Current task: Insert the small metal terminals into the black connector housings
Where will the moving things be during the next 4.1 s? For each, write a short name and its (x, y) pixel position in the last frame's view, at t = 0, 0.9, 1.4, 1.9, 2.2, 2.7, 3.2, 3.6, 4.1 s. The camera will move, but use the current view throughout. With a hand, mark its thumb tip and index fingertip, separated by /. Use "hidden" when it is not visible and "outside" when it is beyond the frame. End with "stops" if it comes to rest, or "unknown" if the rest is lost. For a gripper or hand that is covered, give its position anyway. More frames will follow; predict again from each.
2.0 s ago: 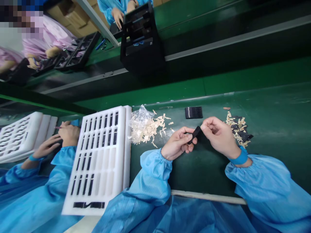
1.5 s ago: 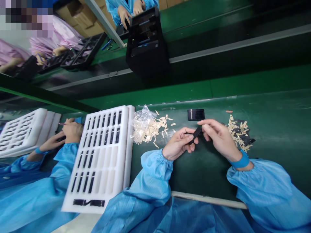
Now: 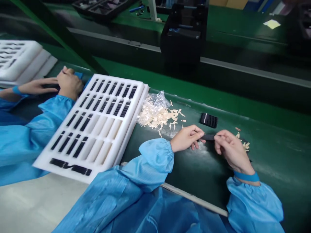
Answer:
flat black connector housing: (208, 137) (278, 110) stops
flat black connector housing: hidden (206, 125) (202, 132) (202, 133) (200, 129) (198, 128) (198, 130) (196, 131) (197, 136)
small black terminal piece: hidden hidden hidden hidden hidden (245, 131) (206, 137) (204, 136) (204, 140)
left hand: (206, 134)/(202, 135) (199, 128)/(198, 122) (201, 133)/(200, 133) (199, 134)/(198, 132) (196, 130)/(197, 128) (195, 129)/(196, 127) (203, 134)/(201, 134) (203, 134)/(197, 137) (201, 139)/(198, 141)
right hand: (216, 135)/(217, 136) (213, 132)/(209, 130) (247, 133)/(245, 135) (251, 139)/(249, 139) (243, 140)/(242, 141) (251, 135)/(247, 132) (212, 140)/(208, 139) (205, 139)/(206, 136) (206, 139)/(204, 141)

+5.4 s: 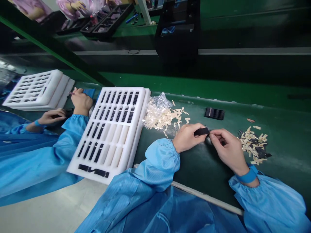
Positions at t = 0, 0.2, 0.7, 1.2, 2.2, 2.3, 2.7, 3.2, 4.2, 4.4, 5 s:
flat black connector housing: (201, 131) (203, 134) (205, 133) (206, 133) (178, 113) (179, 114) (203, 135) (206, 129) (210, 132) stops
small black terminal piece: hidden hidden hidden hidden (203, 128) (203, 128) (212, 134) (219, 130) (216, 132) stops
left hand: (205, 135)/(206, 133) (205, 137)/(208, 134) (207, 138)/(209, 135) (210, 138)/(210, 134) (185, 109)/(184, 111) (188, 112)/(187, 113) (207, 137)/(204, 128) (209, 133)/(208, 132) (211, 136)/(211, 134) stops
right hand: (211, 136)/(210, 136) (212, 136)/(210, 137) (212, 137)/(212, 136) (213, 136)/(212, 137) (197, 136)/(201, 136) (195, 138)/(201, 139) (215, 132)/(213, 140) (215, 132)/(218, 134) (214, 135)/(216, 136) stops

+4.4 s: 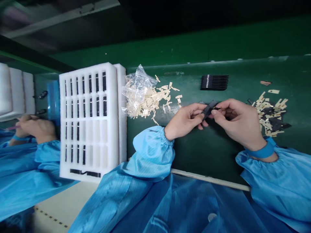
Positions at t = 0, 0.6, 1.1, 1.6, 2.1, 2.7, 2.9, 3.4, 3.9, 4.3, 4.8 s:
left hand: (210, 115)/(211, 111) (210, 115)/(211, 111) (210, 115)/(211, 110) (214, 117)/(209, 111) (209, 107)/(204, 111) (212, 117)/(206, 111) (212, 119)/(206, 113) (208, 116)/(209, 110) (209, 116)/(208, 110) (217, 114)/(207, 109) (214, 114)/(209, 111)
right hand: (213, 112)/(216, 113) (212, 112)/(216, 113) (213, 113)/(217, 114) (214, 113)/(217, 117) (237, 102)/(236, 98) (216, 111)/(218, 114) (218, 111)/(219, 114) (217, 112)/(219, 115) (222, 107)/(230, 96) (216, 109)/(218, 110) (216, 108)/(220, 110)

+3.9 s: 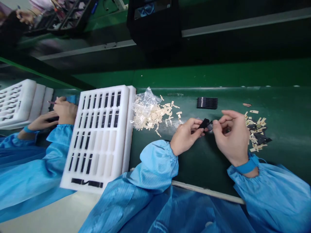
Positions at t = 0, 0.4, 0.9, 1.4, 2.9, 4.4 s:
flat black connector housing: (204, 124) (204, 123) (206, 125) (206, 129) (208, 130) (205, 130)
right hand: (214, 122)/(220, 114) (210, 124)/(211, 125) (209, 123)/(212, 126) (209, 129)/(210, 128) (215, 122)/(218, 126) (206, 131)/(202, 120)

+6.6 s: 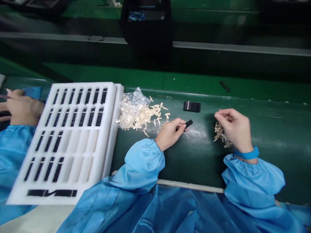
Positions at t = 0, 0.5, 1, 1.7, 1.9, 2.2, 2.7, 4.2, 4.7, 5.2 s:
flat black connector housing: (187, 124) (187, 123) (188, 124) (191, 126) (205, 152) (211, 143) (186, 125) (181, 124) (183, 127) (183, 127)
left hand: (185, 126)/(187, 126) (185, 125)/(186, 126) (186, 125)/(187, 125) (188, 128)/(190, 128) (202, 150)/(203, 151) (211, 142)/(208, 143) (188, 127)/(190, 125) (187, 126)/(189, 123) (185, 130)/(189, 127) (187, 130)/(188, 128)
right hand: (215, 115)/(216, 115) (220, 129)/(223, 126) (225, 123)/(226, 126) (218, 123)/(219, 123) (216, 122)/(219, 123) (225, 115)/(227, 117) (190, 125)/(192, 126) (192, 126)/(192, 127) (192, 128)/(192, 129) (193, 128)/(191, 129)

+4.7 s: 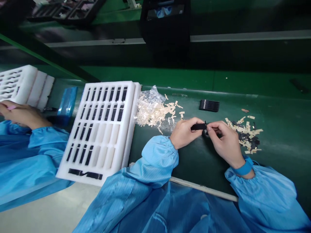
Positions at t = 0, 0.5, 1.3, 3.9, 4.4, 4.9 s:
flat black connector housing: (199, 127) (199, 127) hidden hidden (185, 115) (205, 121)
small black terminal piece: (206, 129) (206, 131) hidden (211, 118) (214, 119) (220, 118)
right hand: (209, 128)/(208, 129) (209, 128)/(208, 130) (195, 128)/(187, 124) (215, 118)/(213, 121) (218, 116)/(217, 120) (215, 120)/(218, 122)

